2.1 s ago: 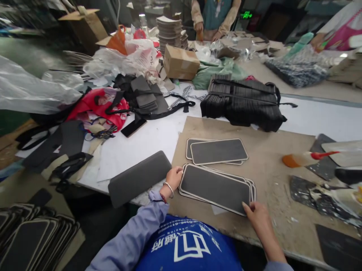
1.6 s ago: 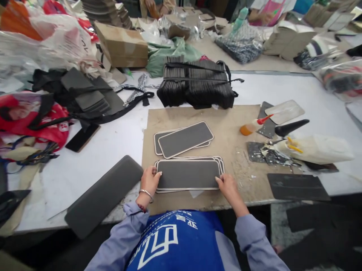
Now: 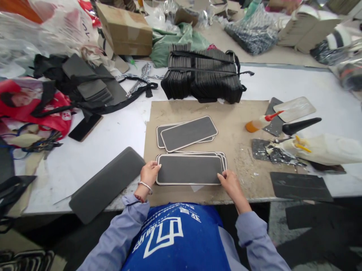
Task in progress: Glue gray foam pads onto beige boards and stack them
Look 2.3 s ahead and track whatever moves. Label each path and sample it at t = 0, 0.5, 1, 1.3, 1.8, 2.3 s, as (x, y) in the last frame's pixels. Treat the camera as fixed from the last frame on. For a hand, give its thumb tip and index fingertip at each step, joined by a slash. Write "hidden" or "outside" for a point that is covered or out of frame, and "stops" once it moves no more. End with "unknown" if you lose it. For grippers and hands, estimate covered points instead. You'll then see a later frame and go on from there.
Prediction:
left hand: (162, 165)/(159, 165) (161, 165)/(160, 165) (184, 169)/(181, 158) (193, 172)/(190, 157) (183, 168)/(177, 154) (166, 163)/(160, 160)
right hand: (219, 174)/(223, 177) (222, 173)/(224, 172) (203, 163)/(207, 152) (197, 165)/(198, 152) (204, 163)/(208, 151) (214, 161)/(218, 162)

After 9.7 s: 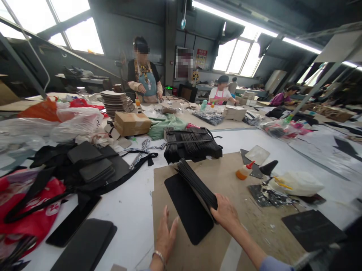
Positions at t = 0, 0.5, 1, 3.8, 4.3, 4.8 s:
stack of black-backed beige boards: (193, 197) (191, 197) (200, 191) (209, 187) stops
gray foam pad: hidden hidden hidden (96, 265) outside outside
right hand: (214, 206)/(214, 197) (195, 236)/(192, 218) (206, 222)/(203, 206) unknown

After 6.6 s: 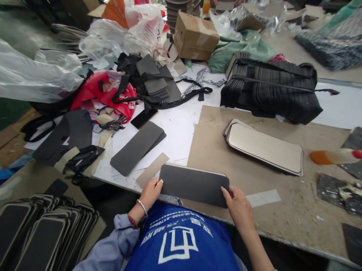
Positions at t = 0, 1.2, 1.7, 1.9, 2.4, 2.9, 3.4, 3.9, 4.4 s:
left hand: (163, 181)/(162, 187) (161, 178)/(160, 182) (163, 179)/(161, 183) (163, 179)/(161, 184) (162, 179)/(161, 179) (164, 179)/(160, 178) (164, 179)/(162, 178) (167, 172)/(166, 177) (168, 168)/(168, 172)
right hand: (223, 188)/(227, 196) (223, 186)/(225, 194) (224, 187)/(224, 192) (224, 187)/(225, 191) (224, 186)/(228, 189) (226, 186)/(230, 188) (210, 183)/(214, 170) (224, 185)/(225, 175) (222, 185)/(224, 176)

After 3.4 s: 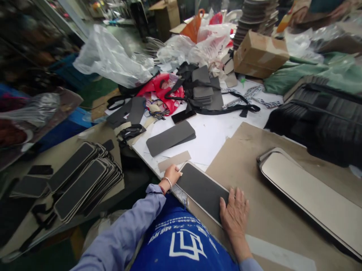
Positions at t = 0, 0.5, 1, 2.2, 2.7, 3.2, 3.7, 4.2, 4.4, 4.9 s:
beige board: (205, 193) (209, 195) (209, 193) (206, 191) (205, 194) (201, 193) (200, 190) (201, 187) (203, 188) (215, 190)
gray foam pad: (205, 193) (209, 195) (209, 193) (206, 191) (205, 194) (201, 193) (200, 190) (201, 187) (203, 188) (215, 190)
left hand: (181, 174)/(179, 172) (186, 169)/(183, 172) (188, 166)/(186, 169) (189, 170)/(192, 165) (191, 175)/(193, 169) (189, 173)/(192, 169) (187, 167)/(188, 168) (183, 170)/(183, 170) (184, 171)/(185, 171) (191, 176)/(189, 175)
right hand: (224, 200)/(232, 190) (238, 210)/(243, 202) (237, 210)/(242, 202) (203, 167)/(205, 171) (202, 169)/(204, 171) (201, 168)/(201, 169) (197, 167)/(200, 169) (234, 215)/(235, 218) (234, 208)/(235, 220) (250, 208)/(252, 213)

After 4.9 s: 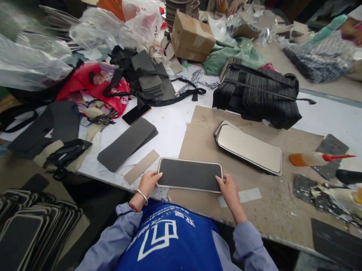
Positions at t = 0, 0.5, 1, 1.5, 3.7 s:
beige board: (189, 175) (192, 175) (190, 174) (187, 173) (85, 208)
gray foam pad: (189, 175) (192, 175) (190, 174) (187, 173) (85, 208)
left hand: (163, 174)/(162, 173) (181, 173)/(180, 161) (183, 175)/(181, 162) (162, 168)/(161, 164) (14, 247)/(32, 243)
right hand: (218, 176)/(221, 178) (206, 169)/(211, 158) (201, 171)/(204, 158) (202, 170)/(206, 157) unknown

